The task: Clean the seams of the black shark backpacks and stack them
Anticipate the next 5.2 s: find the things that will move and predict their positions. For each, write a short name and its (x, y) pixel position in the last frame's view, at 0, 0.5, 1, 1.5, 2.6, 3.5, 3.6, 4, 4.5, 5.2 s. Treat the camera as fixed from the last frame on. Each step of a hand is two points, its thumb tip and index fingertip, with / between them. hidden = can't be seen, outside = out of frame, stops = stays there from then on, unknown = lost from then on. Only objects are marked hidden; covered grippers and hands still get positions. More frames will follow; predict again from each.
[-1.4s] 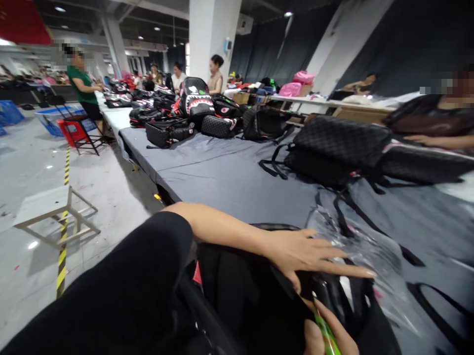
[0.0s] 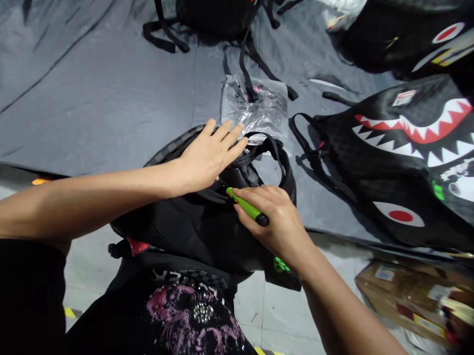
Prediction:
black shark backpack: (211, 212) (204, 211) (202, 209) (201, 210) (205, 219) (190, 237) (189, 236) (180, 228) (176, 223) (175, 219)
green pen-shaped tool: (247, 206) (238, 201) (238, 201) (234, 200) (233, 211) (178, 209) (177, 210) (155, 206) stops
left hand: (217, 172)/(244, 139) (220, 172)/(248, 139) (218, 169)/(247, 139) (217, 167)/(245, 139) (204, 178)/(237, 137) (134, 184)/(154, 143) (134, 184)/(155, 143) (128, 178)/(158, 143) (131, 178)/(158, 142) (138, 180)/(158, 141)
right hand: (237, 204)/(227, 193) (228, 200)/(221, 191) (225, 198)/(220, 189) (223, 197)/(219, 190) (218, 205)/(214, 199) (167, 209)/(165, 204) (165, 210)/(164, 204) (143, 206)/(142, 196) stops

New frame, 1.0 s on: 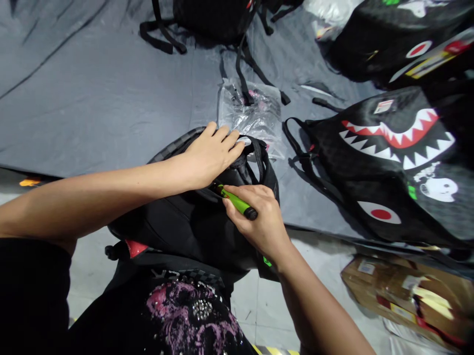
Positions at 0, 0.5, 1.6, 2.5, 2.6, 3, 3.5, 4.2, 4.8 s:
black shark backpack: (201, 210) (201, 210) (205, 220) (190, 237) (189, 237) (181, 229) (177, 224) (176, 220) (173, 220)
green pen-shaped tool: (238, 202) (234, 201) (234, 212) (179, 211) (178, 211) (155, 207) stops
left hand: (218, 171)/(246, 142) (217, 168)/(244, 142) (204, 179)/(237, 140) (134, 185)/(155, 145) (133, 185)/(156, 145) (127, 179)/(159, 144) (131, 179)/(159, 143) (137, 181)/(159, 142) (135, 181)/(158, 142)
right hand: (225, 199)/(220, 191) (224, 199)/(219, 192) (219, 206)/(215, 200) (168, 211)/(166, 205) (167, 211)/(165, 205) (144, 207)/(142, 198) stops

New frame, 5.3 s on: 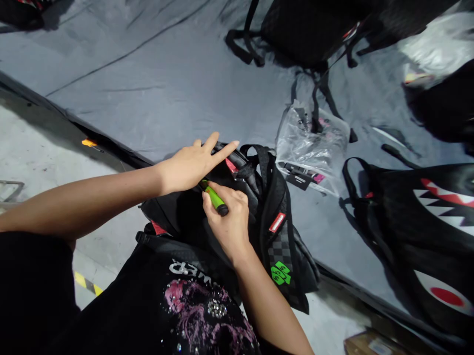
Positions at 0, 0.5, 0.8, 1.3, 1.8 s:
black shark backpack: (226, 222) (229, 223) (231, 224) (233, 223) (222, 232)
green pen-shaped tool: (215, 198) (368, 234) (358, 214) (347, 190) (230, 187)
small black card tag: (298, 179) (298, 179) (303, 178) (324, 177) hidden
right hand: (206, 193)/(205, 184) (327, 206)/(315, 194) (314, 194)/(306, 176) (327, 180)/(317, 181) (230, 190)/(217, 185)

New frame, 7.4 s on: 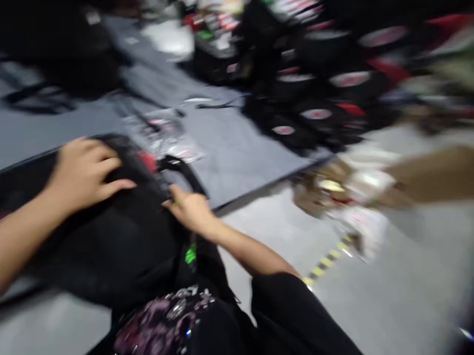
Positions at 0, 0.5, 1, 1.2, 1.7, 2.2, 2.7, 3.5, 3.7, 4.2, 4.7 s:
black shark backpack: (104, 227) (112, 214) (117, 219) (117, 215) (110, 213) (114, 209) (119, 215) (131, 256) (155, 260) (164, 243) (160, 246)
green pen-shaped tool: (175, 198) (187, 204) (194, 216) (194, 216) (191, 212) (190, 210) (190, 209) (196, 245) (193, 231) (182, 244) (190, 220)
left hand: (138, 174)/(128, 160) (150, 214)/(149, 199) (160, 218)/(163, 208) (159, 216)/(168, 206) (158, 215)/(168, 204) (159, 216)/(163, 208) (158, 218)/(161, 209) (157, 244)/(142, 228) (155, 230)/(156, 220) (154, 204)/(155, 165) (150, 207)/(151, 165)
right hand: (164, 208)/(169, 198) (181, 207)/(178, 191) (175, 213)/(174, 213) (174, 214)/(174, 216) (172, 211)/(172, 213) (171, 208)/(172, 212) (171, 209)/(172, 213) (163, 250)/(154, 226) (173, 225)/(166, 215) (168, 248)/(159, 234) (179, 223)/(172, 215)

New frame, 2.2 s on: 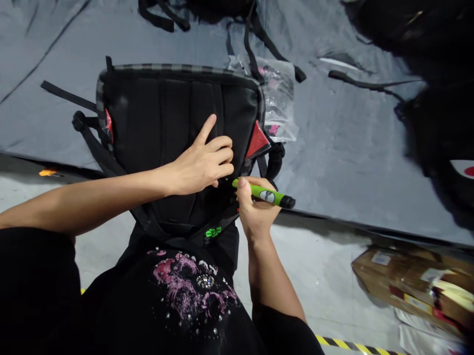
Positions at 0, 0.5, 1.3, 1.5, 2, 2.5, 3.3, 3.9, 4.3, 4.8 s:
black shark backpack: (181, 148) (183, 155) (194, 200) (200, 217) (208, 207) (205, 207) (199, 200) (198, 198) (201, 197) (196, 197)
green pen-shaped tool: (263, 193) (263, 192) (286, 245) (260, 218) (235, 221) (259, 204) (237, 191) (225, 189) (228, 193) (222, 189)
left hand: (218, 178)/(226, 173) (216, 180)/(223, 173) (222, 207)/(216, 179) (218, 190)/(221, 181) (220, 164)/(250, 119) (214, 165)/(249, 115) (218, 161)/(247, 117) (216, 159)/(243, 119) stops
right hand: (241, 179)/(237, 183) (240, 179)/(236, 184) (235, 220)/(243, 186) (239, 198)/(239, 183) (217, 215)/(217, 196) (241, 199)/(241, 187) (222, 188)/(219, 177) (212, 186)/(212, 176) stops

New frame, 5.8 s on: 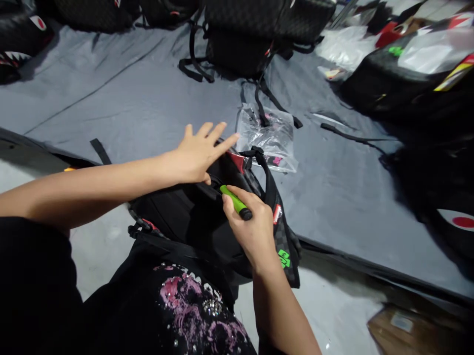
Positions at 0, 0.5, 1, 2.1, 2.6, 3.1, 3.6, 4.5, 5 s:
black shark backpack: (211, 217) (209, 231) (203, 231) (188, 215) (188, 214) (188, 213) (189, 210) stops
green pen-shaped tool: (236, 201) (184, 211) (187, 207) (166, 196) stops
left hand: (210, 180)/(240, 136) (154, 190)/(167, 143) (150, 181)/(172, 145) (149, 170)/(173, 144) stops
right hand: (226, 196)/(222, 188) (173, 209)/(173, 202) (176, 204)/(179, 196) (157, 194)/(155, 187) stops

